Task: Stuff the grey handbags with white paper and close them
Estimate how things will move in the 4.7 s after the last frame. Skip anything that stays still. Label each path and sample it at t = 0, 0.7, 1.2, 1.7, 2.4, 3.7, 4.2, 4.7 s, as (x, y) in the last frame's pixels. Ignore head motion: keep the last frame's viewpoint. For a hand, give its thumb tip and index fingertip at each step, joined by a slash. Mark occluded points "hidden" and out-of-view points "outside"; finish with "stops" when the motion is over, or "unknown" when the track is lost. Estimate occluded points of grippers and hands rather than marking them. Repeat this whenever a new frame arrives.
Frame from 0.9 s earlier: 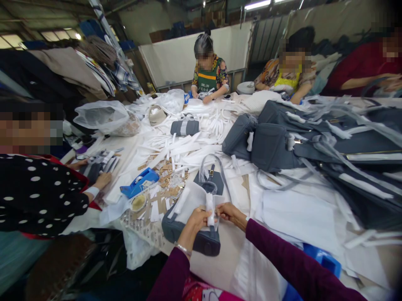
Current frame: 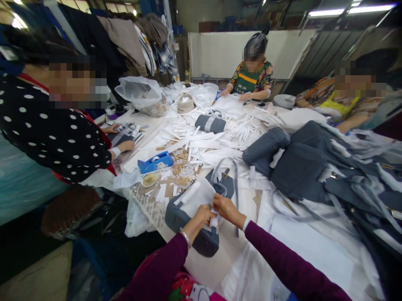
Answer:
right hand: (217, 208)/(215, 211) (212, 209)/(205, 207) (212, 208)/(212, 212) (223, 212)/(212, 211) (263, 232)/(259, 223) outside (235, 249)/(234, 256) (216, 207)/(216, 209)

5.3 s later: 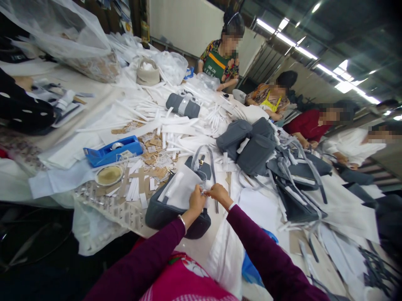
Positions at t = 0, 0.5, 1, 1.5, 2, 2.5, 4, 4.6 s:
grey handbag with white sheet and straps: (180, 201) (181, 199) (182, 202) (183, 203) (185, 199) (181, 196) (185, 188) (183, 185)
left hand: (205, 194)/(204, 192) (205, 195)/(204, 192) (205, 195)/(206, 193) (205, 197)/(209, 195) (176, 180)/(183, 175) (169, 180)/(171, 179) (182, 178)/(188, 176) (185, 157)/(187, 155)
right hand: (207, 194)/(211, 196) (211, 194)/(208, 189) (208, 193)/(210, 189) (202, 193)/(204, 188) (208, 181)/(211, 177) (179, 185)/(177, 186) (178, 192)/(174, 193) (197, 139)/(198, 140)

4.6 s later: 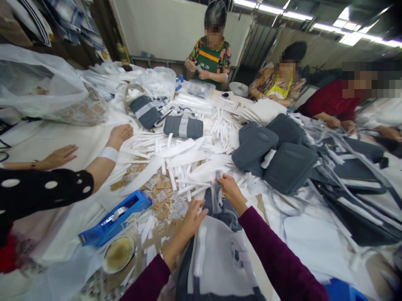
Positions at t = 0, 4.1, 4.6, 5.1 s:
grey handbag with white sheet and straps: (217, 263) outside outside outside
left hand: (207, 210)/(208, 202) outside outside outside
right hand: (215, 176)/(216, 177) outside outside outside

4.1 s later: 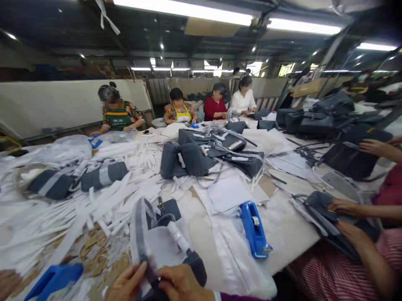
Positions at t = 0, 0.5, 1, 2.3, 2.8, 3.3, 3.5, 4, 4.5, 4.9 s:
grey handbag with white sheet and straps: (168, 255) (162, 269) (161, 274) (161, 278) (158, 259) (161, 271) (162, 277) (161, 274) (159, 281) (157, 277)
grey handbag with gold clasp: (336, 224) (336, 224) (336, 224) (336, 224) (336, 224) (336, 224) (336, 224) (336, 224) (159, 194) (149, 195)
left hand: (151, 264)/(147, 258) (149, 260)/(150, 258) (147, 264)/(149, 257) (162, 255)/(164, 248) (161, 249)/(165, 246) (159, 246)/(168, 245) (160, 252)/(168, 252) (155, 257)/(160, 261) (148, 263)/(154, 267) (147, 265)/(155, 268)
right hand: (163, 286)/(155, 284) (166, 250)/(167, 262) (159, 264)/(156, 270) (167, 288)/(167, 284) (161, 279)/(160, 274) (166, 275)/(169, 276) (166, 284)/(168, 279) (161, 288)/(162, 288) (182, 193)/(184, 197) (173, 193)/(173, 192)

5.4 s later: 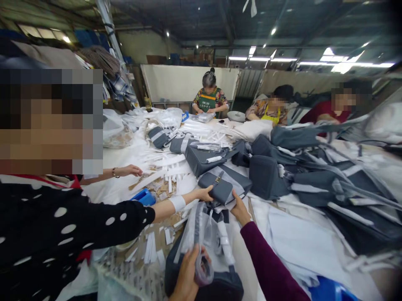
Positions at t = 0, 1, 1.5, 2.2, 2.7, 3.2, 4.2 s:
grey handbag with white sheet and straps: (203, 263) (208, 259) (212, 258) (207, 252) (203, 249) stops
grey handbag with gold clasp: (225, 184) (105, 162) stops
right hand: (232, 190)/(230, 188) (209, 286)/(204, 274) (203, 263)/(203, 259) (198, 248)/(199, 246) (197, 240)/(198, 240) (199, 231)/(197, 228) (197, 237)/(198, 240)

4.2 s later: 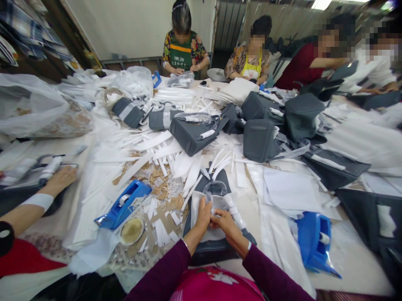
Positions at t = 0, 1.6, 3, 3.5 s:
grey handbag with white sheet and straps: (217, 223) (215, 223) (213, 232) hidden
white paper strip: hidden (214, 217) (205, 212) hidden
left hand: (211, 203)/(210, 198) (210, 212)/(208, 213) (206, 219)/(207, 223) unknown
right hand: (209, 216)/(210, 218) (217, 220)/(214, 214) (205, 208)/(210, 208) (160, 220)/(149, 215)

